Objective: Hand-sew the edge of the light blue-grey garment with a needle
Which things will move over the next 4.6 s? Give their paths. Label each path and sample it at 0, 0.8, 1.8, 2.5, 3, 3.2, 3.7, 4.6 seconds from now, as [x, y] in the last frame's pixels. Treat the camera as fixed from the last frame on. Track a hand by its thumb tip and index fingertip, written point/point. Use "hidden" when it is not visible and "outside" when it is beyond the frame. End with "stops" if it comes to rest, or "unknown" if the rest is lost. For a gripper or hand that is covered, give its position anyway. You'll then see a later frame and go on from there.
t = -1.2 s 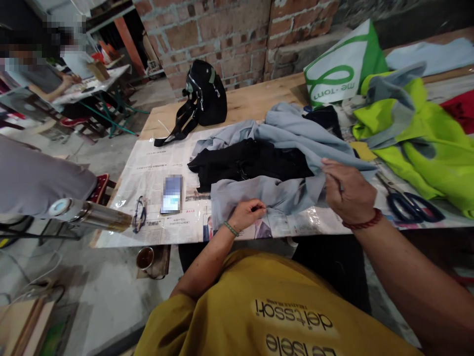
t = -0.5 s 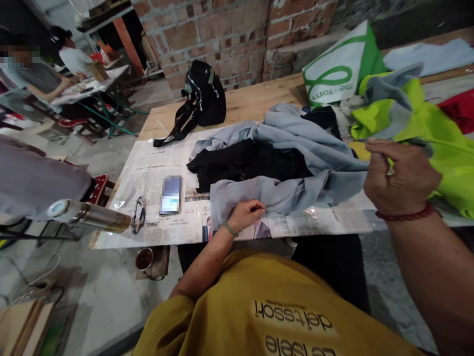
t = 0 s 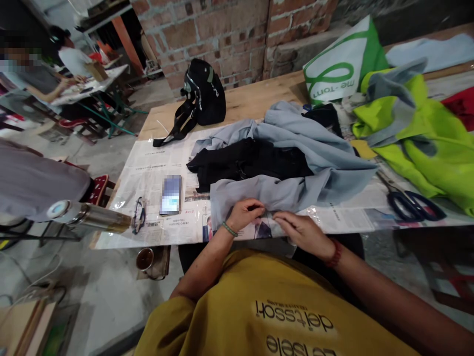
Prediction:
sewing needle with thread: [271, 216] [266, 213] [272, 207] [263, 203] [267, 203] [266, 203] [279, 188] [316, 167]
right hand: [280, 218]/[273, 218] [269, 218]/[265, 220] [279, 209]/[277, 207] [265, 203]/[261, 205] [270, 200]/[267, 202] [270, 200]/[268, 202] [283, 187]/[280, 189] [319, 176]/[312, 173]

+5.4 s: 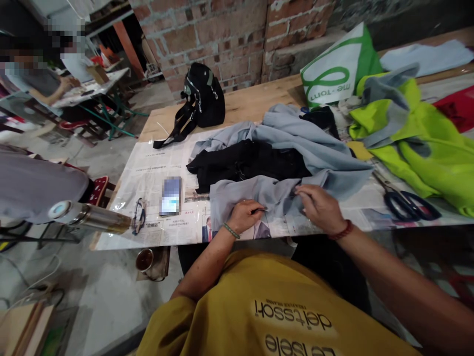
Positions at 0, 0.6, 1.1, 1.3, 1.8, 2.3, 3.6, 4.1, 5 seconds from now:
sewing needle with thread: [295, 191] [301, 184] [298, 184] [298, 185] [291, 195] [274, 208] [268, 212] [264, 210] [261, 209]
left hand: [260, 210]/[266, 211] [253, 213]/[255, 217] [253, 207]/[256, 205] [256, 208]/[258, 207] [258, 214]/[262, 215] [263, 220]/[267, 220] [263, 218]/[264, 218] stops
right hand: [302, 194]/[296, 191] [302, 186]/[298, 184] [300, 187]/[296, 184] [300, 187]/[295, 185] [297, 198]/[290, 194] [281, 211]/[272, 209] [273, 213]/[267, 204] [265, 206]/[265, 211] [259, 204]/[266, 215]

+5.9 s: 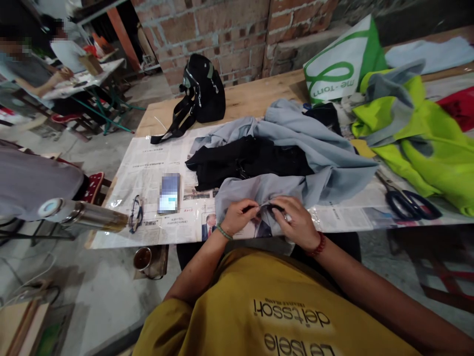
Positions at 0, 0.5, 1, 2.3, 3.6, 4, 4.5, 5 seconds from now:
sewing needle with thread: [267, 206] [260, 211] [261, 210] [259, 207] [270, 198] [275, 199] [299, 171] [312, 163]
right hand: [275, 210]/[268, 202] [264, 215]/[258, 212] [264, 213]/[268, 221] [263, 210]/[258, 209] [277, 200]/[271, 199] [281, 197]/[273, 199] [304, 178]/[294, 174] [316, 170]/[304, 164]

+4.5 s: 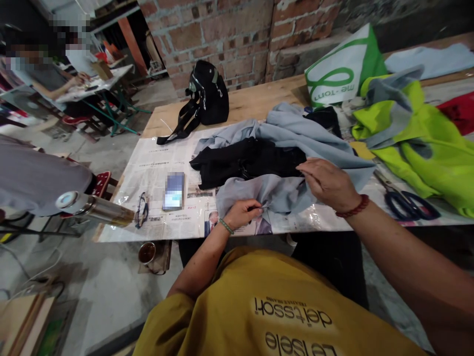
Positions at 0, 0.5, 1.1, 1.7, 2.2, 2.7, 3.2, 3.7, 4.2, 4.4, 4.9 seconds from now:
sewing needle with thread: [297, 168] [310, 162] [284, 184] [284, 184] [300, 184] [259, 225] [264, 217] [264, 217] [263, 217] [261, 215] [263, 220]
left hand: [262, 211]/[262, 213] [262, 210]/[262, 212] [262, 213]/[264, 208] [247, 211]/[250, 209] [248, 208]/[250, 209] [247, 208]/[249, 209] [252, 213]/[253, 212] [255, 214]/[259, 212] [256, 219]/[262, 217] [256, 218]/[259, 218] [249, 211]/[252, 211]
right hand: [302, 175]/[293, 171] [314, 168]/[302, 162] [286, 184]/[280, 183] [286, 184]/[281, 183] [302, 187]/[295, 181] [264, 230]/[255, 228] [267, 218]/[264, 218] [268, 220]/[263, 219] [266, 221]/[263, 223] stops

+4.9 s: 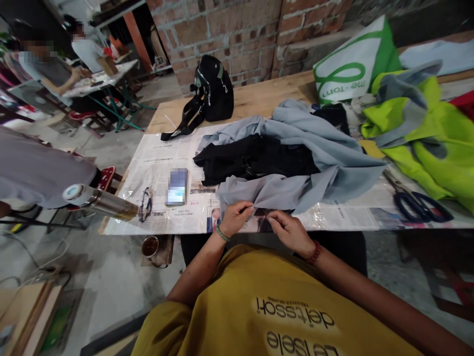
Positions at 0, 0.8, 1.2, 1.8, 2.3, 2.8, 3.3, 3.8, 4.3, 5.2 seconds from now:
sewing needle with thread: [266, 217] [286, 185] [272, 207] [261, 217] [259, 215] [259, 215] [261, 213] [260, 220] [262, 213] [259, 207]
left hand: [253, 208]/[255, 207] [259, 213]/[259, 217] [257, 211]/[257, 216] [258, 212]/[258, 213] [253, 212]/[256, 211] [254, 213]/[257, 211] stops
right hand: [269, 217]/[267, 220] [285, 188]/[284, 191] [275, 208]/[272, 209] [265, 221]/[258, 221] [263, 219]/[258, 220] [262, 218]/[257, 219] [263, 215]/[261, 219] [263, 222]/[262, 224] [263, 213]/[265, 221] [259, 207]/[258, 211]

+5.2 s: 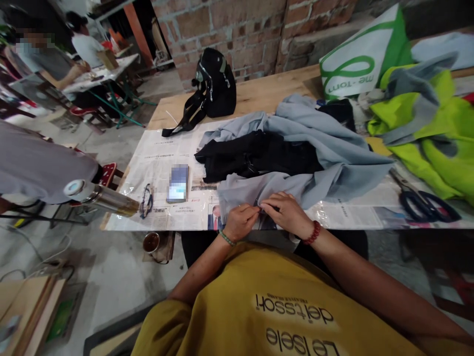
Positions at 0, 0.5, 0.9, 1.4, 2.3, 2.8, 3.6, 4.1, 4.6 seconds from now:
light blue-grey garment: [295, 182] [293, 182] [294, 181] [294, 182] [282, 182] [294, 183] stops
sewing needle with thread: [261, 205] [261, 207] [268, 199] [266, 196] [290, 175] [311, 161] [333, 164] [317, 173] [314, 177]
right hand: [261, 205]/[260, 209] [263, 207]/[259, 209] [271, 197]/[270, 201] [267, 195]/[265, 195] [295, 175]/[291, 178] [322, 170]/[317, 163] [345, 168]/[337, 163] [323, 173]/[318, 172] [322, 174]/[316, 174]

